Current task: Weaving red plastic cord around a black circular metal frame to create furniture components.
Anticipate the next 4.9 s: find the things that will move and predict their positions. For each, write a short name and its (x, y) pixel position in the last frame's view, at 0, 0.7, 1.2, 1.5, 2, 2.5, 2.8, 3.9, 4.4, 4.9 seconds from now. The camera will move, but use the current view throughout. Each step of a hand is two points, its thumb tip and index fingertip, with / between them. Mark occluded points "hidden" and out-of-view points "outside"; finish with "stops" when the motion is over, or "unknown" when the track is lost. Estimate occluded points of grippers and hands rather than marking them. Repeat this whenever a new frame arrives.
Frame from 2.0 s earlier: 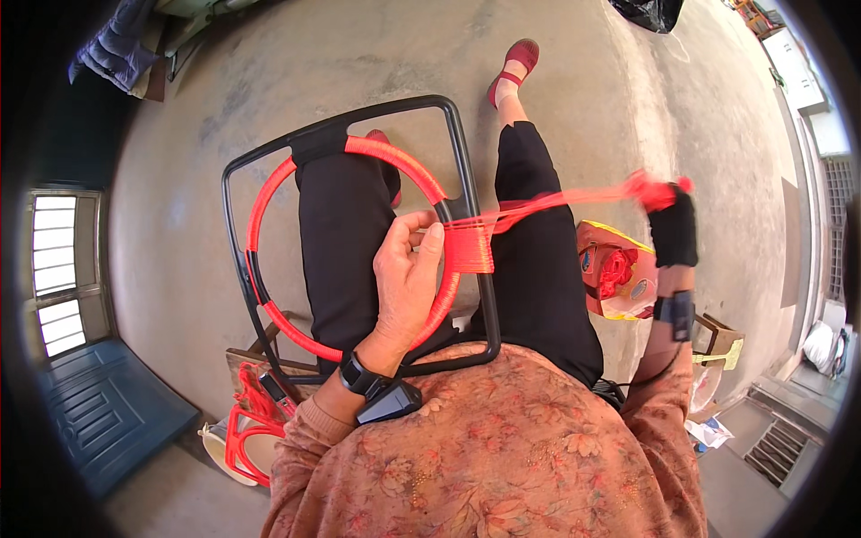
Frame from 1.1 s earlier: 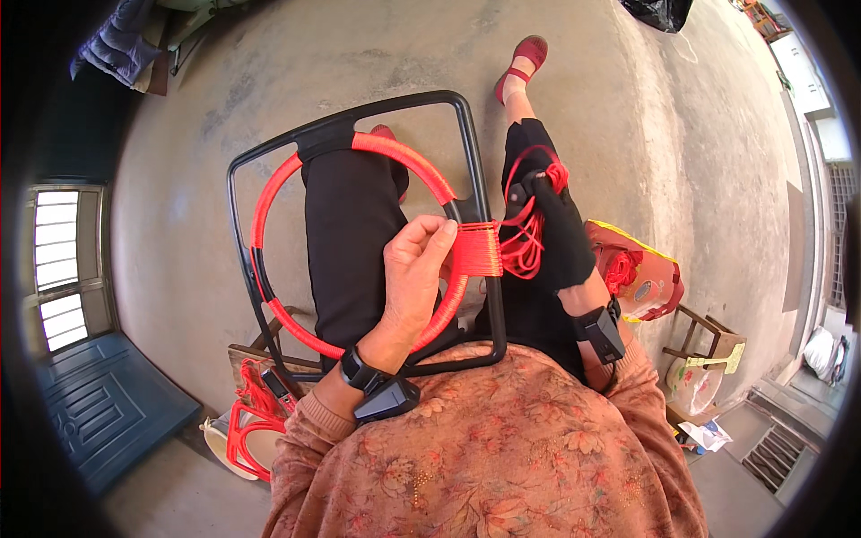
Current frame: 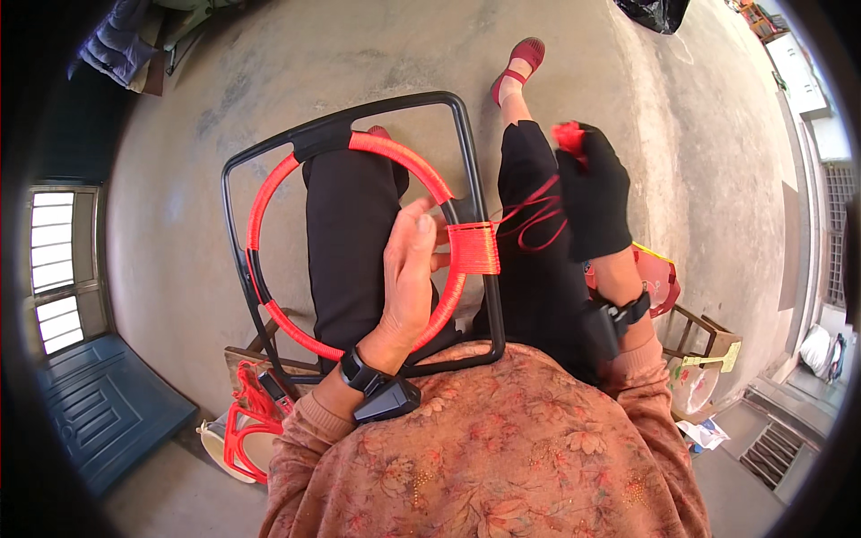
bundle of red plastic cord: (562, 159) (428, 184) (685, 208) (529, 224) (557, 215) (571, 217) (678, 245) (456, 235) (609, 256) (651, 203)
left hand: (422, 215)/(443, 197) (443, 226)/(450, 214) (445, 228)/(451, 215) (450, 231)/(455, 223) (453, 230)/(454, 223) (471, 237)/(479, 232) (459, 254)/(472, 249) (421, 253)/(412, 227) (440, 231)/(442, 215) (440, 226)/(447, 221)
right hand: (557, 155)/(561, 135) (487, 242)/(477, 219) (702, 183)/(687, 166) (526, 221)/(520, 202) (545, 201)/(545, 209) (565, 201)/(555, 206) (702, 227)/(694, 227) (465, 242)/(462, 207) (636, 243)/(623, 217) (676, 213)/(666, 198)

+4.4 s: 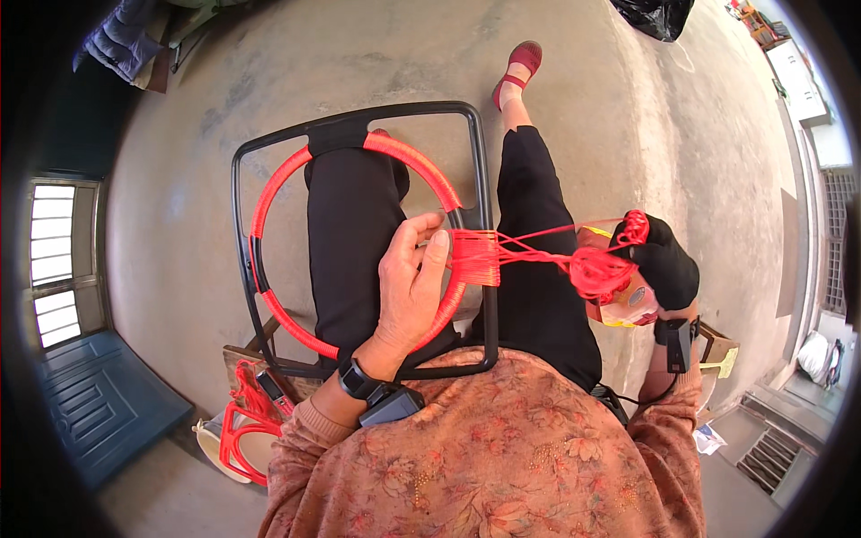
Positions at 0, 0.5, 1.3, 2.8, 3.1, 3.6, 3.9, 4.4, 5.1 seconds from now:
bundle of red plastic cord: (608, 262) (650, 210) (548, 224) (496, 181) (432, 184) (564, 194) (685, 231) (529, 231) (561, 233)
left hand: (441, 235)/(443, 220) (441, 230)/(448, 225) (453, 231)/(475, 231) (430, 218)/(456, 215) (424, 223)/(437, 207) (442, 228)/(458, 237) (449, 239)/(469, 249) (446, 230)/(461, 236) (432, 221)/(445, 226)
right hand: (635, 249)/(622, 223) (675, 220)/(665, 205) (576, 185)/(577, 202) (514, 198)/(512, 171) (503, 230)/(494, 203) (583, 207)/(583, 193) (708, 199)/(699, 194) (511, 214)/(506, 229) (572, 253)/(567, 227)

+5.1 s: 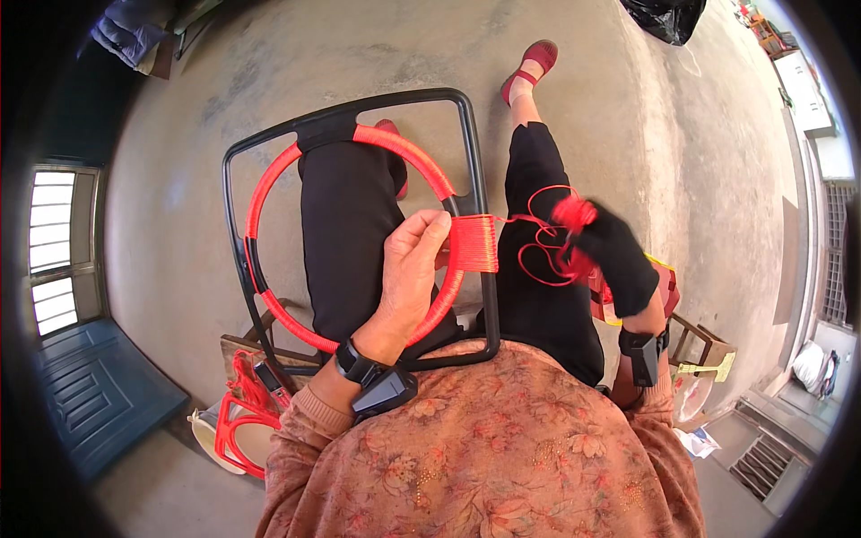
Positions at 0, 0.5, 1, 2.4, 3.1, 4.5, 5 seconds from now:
bundle of red plastic cord: (572, 231) (435, 218) (561, 194) (554, 224) (440, 179) (519, 231) (558, 261)
left hand: (441, 215)/(454, 220) (426, 224)/(431, 211) (439, 220)/(431, 199) (473, 231)/(486, 226) (431, 213)/(432, 194) (441, 218)/(447, 206) (459, 223)/(461, 218)
right hand: (582, 253)/(578, 226) (512, 197)/(515, 165) (601, 190)/(602, 178) (575, 175)/(560, 184) (512, 201)/(505, 177) (504, 221)/(500, 228) (567, 219)/(559, 225)

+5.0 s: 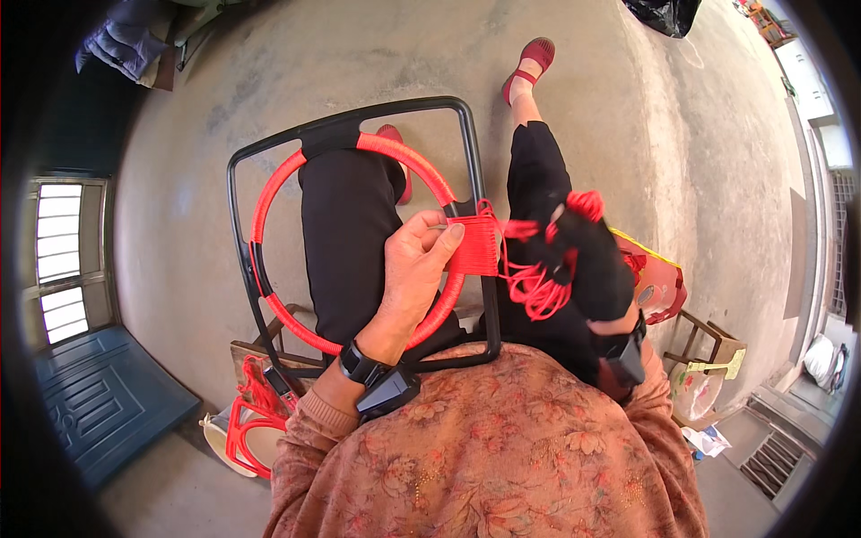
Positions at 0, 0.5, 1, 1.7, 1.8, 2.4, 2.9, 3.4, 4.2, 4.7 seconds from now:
bundle of red plastic cord: (554, 262) (645, 208) (431, 219) (614, 183) (634, 174) (523, 227) (594, 201) (539, 215) (520, 227) (501, 230)
left hand: (457, 227)/(460, 222) (446, 221)/(459, 214) (438, 225)/(437, 214) (437, 220)/(435, 210) (438, 220)/(436, 211) (429, 211)/(448, 209) (436, 212)/(450, 213) (463, 223)/(484, 217) (444, 222)/(450, 236) (466, 228)/(468, 217)
right hand: (562, 221)/(554, 227) (625, 209)/(628, 193) (483, 219)/(477, 195) (636, 173)/(629, 166) (650, 166)/(643, 160) (560, 268)/(545, 235) (586, 196)/(587, 189) (544, 178)/(533, 186) (486, 219)/(497, 229) (474, 220)/(478, 233)

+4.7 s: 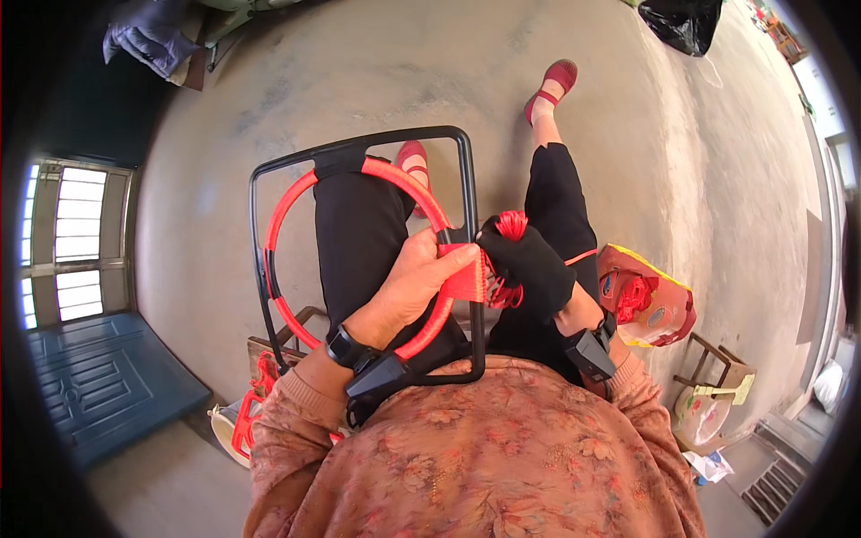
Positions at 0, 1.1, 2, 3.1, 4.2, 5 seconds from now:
bundle of red plastic cord: (509, 249) (499, 145) (543, 167) (685, 229) (598, 249) (530, 303)
left hand: (474, 246)/(477, 235) (454, 242)/(456, 230) (454, 241)/(471, 251) (442, 239)/(461, 234) (453, 246)/(457, 242) (444, 236)/(457, 237)
right hand: (483, 238)/(486, 251) (472, 140)/(477, 146) (524, 138)/(521, 134) (690, 216)/(679, 206) (595, 255)/(589, 228) (528, 294)/(519, 280)

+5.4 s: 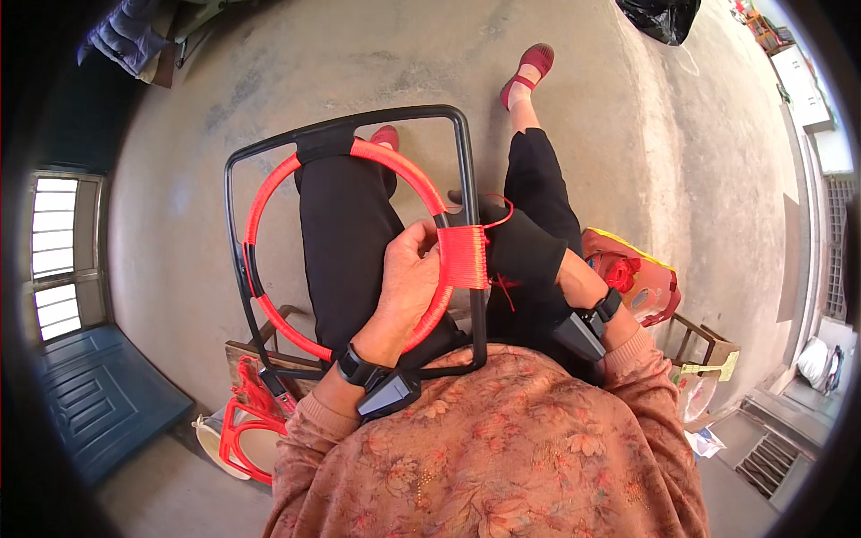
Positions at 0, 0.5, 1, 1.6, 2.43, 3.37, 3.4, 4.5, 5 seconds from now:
bundle of red plastic cord: (495, 276) (509, 252) (408, 216) (606, 202) (535, 244) (549, 176) (543, 165) (407, 195) (539, 210)
left hand: (457, 237)/(458, 230) (457, 233)/(455, 220) (417, 231)/(421, 217) (433, 226)/(421, 205) (432, 218)/(442, 226) (424, 213)/(442, 202) (421, 214)/(434, 198) (427, 225)/(436, 214) (428, 222)/(441, 211)
right hand: (464, 245)/(450, 206) (486, 235)/(484, 187) (554, 163)/(532, 150) (620, 200)/(620, 197) (516, 221)/(509, 234) (545, 180)/(549, 170) (535, 182)/(539, 166) (481, 227)/(471, 216) (567, 195)/(560, 187)

